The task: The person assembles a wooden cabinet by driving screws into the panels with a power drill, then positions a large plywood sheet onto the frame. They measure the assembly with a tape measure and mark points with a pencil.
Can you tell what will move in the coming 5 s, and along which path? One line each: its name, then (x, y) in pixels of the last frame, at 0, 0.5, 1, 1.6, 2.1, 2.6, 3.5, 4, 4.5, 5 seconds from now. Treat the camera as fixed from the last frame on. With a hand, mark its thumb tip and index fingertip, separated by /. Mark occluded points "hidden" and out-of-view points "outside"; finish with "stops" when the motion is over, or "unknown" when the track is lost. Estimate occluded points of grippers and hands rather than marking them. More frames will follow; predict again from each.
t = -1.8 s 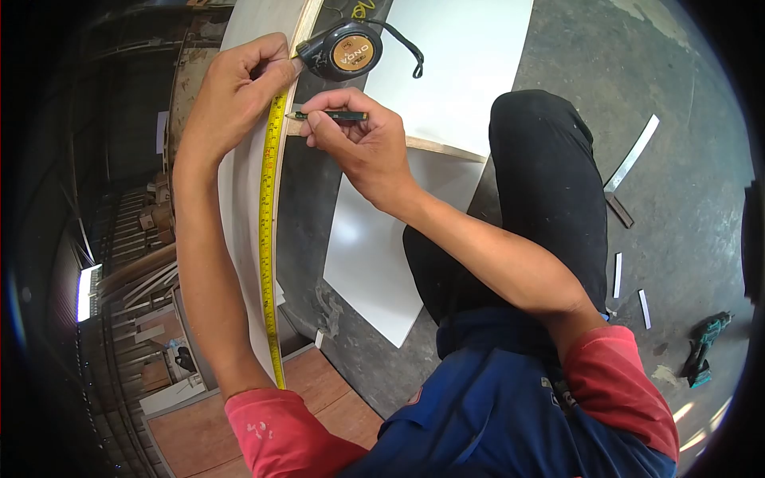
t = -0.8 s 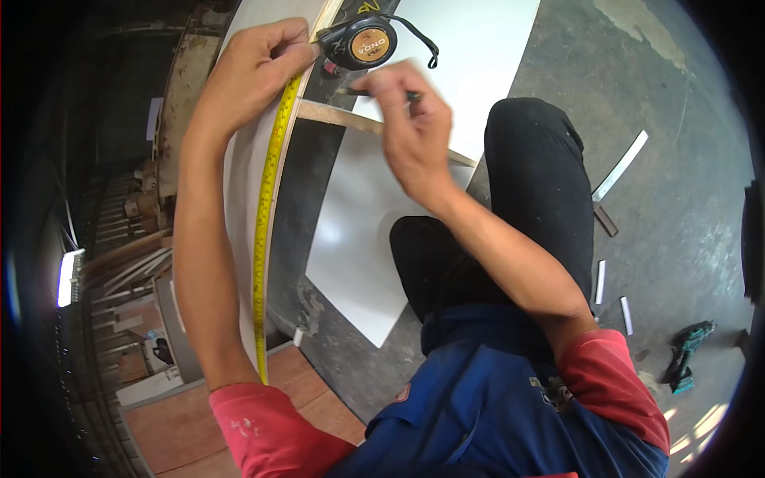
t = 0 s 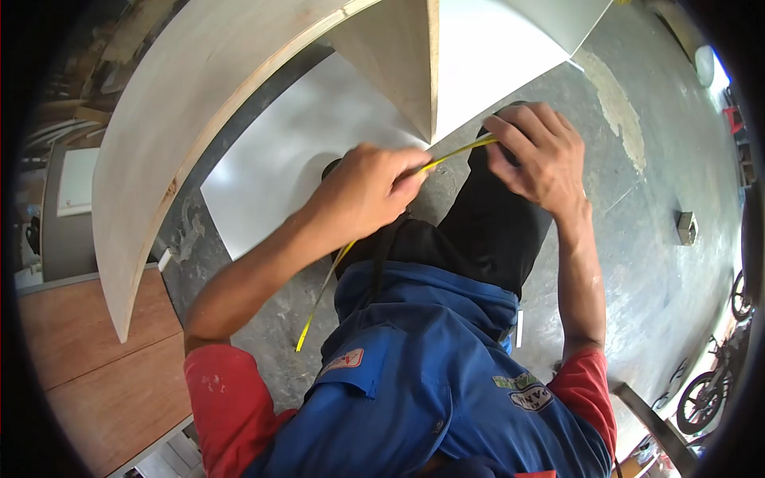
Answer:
black tape measure with yellow blade: (507, 148) (600, 141) (533, 112) (484, 161) (478, 175) (497, 157) (471, 128) (466, 128) (457, 134) (455, 135)
dark green pencil: hidden hidden hidden hidden hidden hidden hidden hidden (464, 151) (446, 154)
left hand: (413, 173)/(424, 166) (278, 213)/(288, 204) (284, 239)/(286, 238) (282, 268)/(279, 267) (278, 272)/(278, 272) (277, 268)/(272, 271) (452, 137)/(444, 128) (442, 139)/(438, 132) stops
right hand: (499, 138)/(496, 124) (598, 135)/(600, 130) (528, 114)/(536, 112) (493, 152)/(498, 152) (478, 167)/(484, 166) (493, 157)/(494, 154) (466, 128)/(472, 118) (466, 127)/(474, 117) (471, 149)/(462, 154) (448, 156)/(447, 156)

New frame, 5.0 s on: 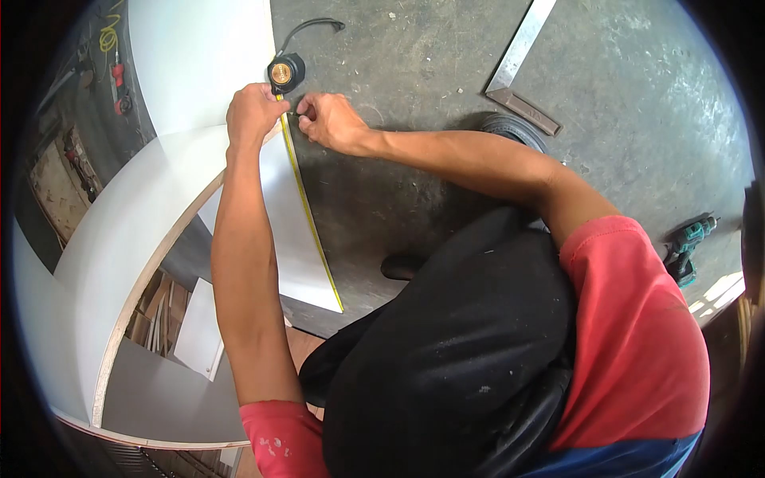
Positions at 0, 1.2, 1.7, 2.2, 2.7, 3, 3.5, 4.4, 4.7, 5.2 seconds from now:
black tape measure with yellow blade: (285, 73) (287, 73) (288, 75) (289, 75) (287, 75) (289, 75) (289, 75) (289, 75) (289, 74) (317, 130)
dark green pencil: (300, 115) (295, 116) (292, 116) (292, 116) (292, 116) (292, 116) (292, 116) (294, 119) (293, 116) (334, 151)
left hand: (284, 103)/(270, 105) (281, 100)/(269, 106) (280, 101)/(267, 106) (280, 100)/(266, 106) (280, 100)/(265, 107) (280, 99)/(266, 107) (280, 101)/(266, 107) (283, 103)/(269, 109) (281, 99)/(268, 108) (335, 146)/(329, 140)
right hand: (304, 116)/(306, 111) (301, 113)/(300, 112) (299, 119)/(299, 119) (299, 118)/(299, 116) (299, 119)/(299, 117) (299, 118)/(300, 117) (297, 120)/(301, 118) (300, 122)/(302, 124) (300, 119)/(302, 118) (321, 149)/(316, 133)

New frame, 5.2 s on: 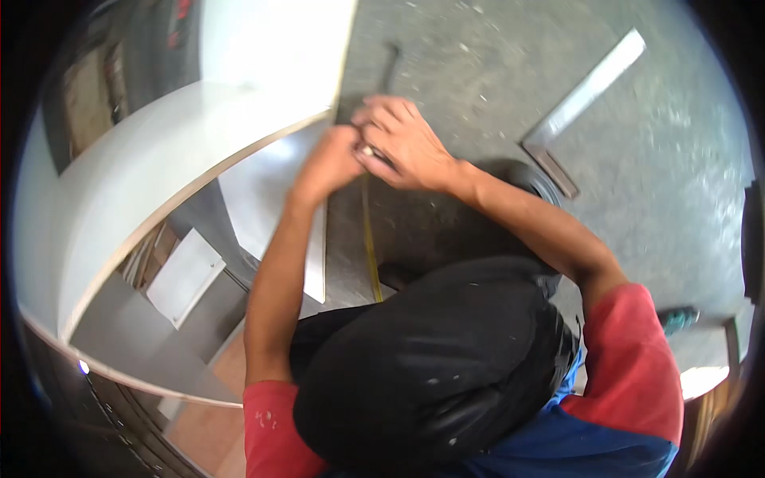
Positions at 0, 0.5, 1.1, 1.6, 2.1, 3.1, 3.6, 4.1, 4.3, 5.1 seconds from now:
black tape measure with yellow blade: (373, 134) (361, 190) (434, 195) (429, 179) (448, 191) (471, 164) stops
dark green pencil: (378, 155) (395, 169) (414, 185) (409, 181) (341, 266) outside hidden hidden hidden hidden
left hand: (377, 150)/(372, 143) (341, 214)/(334, 204) (311, 263)/(317, 261) (322, 258)/(327, 251) (353, 249)/(348, 234) (339, 256)/(336, 245) (359, 250)/(357, 239) (356, 248)/(355, 236) (361, 249)/(359, 238) (256, 217)/(257, 205)
right hand: (367, 150)/(367, 134) (366, 215)/(345, 205) (401, 204)/(413, 194) (404, 209)/(413, 186) (406, 223)/(421, 200) outside outside unknown

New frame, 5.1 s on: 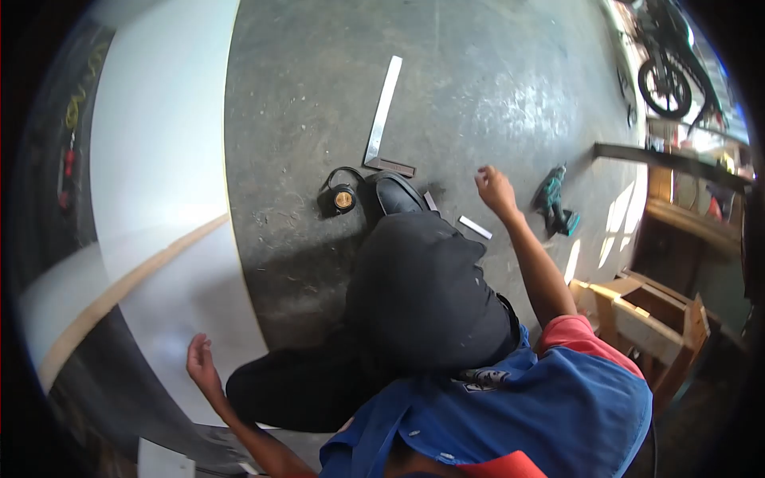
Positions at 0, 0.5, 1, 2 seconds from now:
claw hammer: hidden hidden (460, 220) (547, 176)
left hand: (204, 342)/(199, 331) (223, 336)/(209, 319) outside unknown
right hand: (477, 174)/(480, 168) (437, 260)/(438, 248) (474, 206)/(489, 198) (538, 178)/(553, 177)

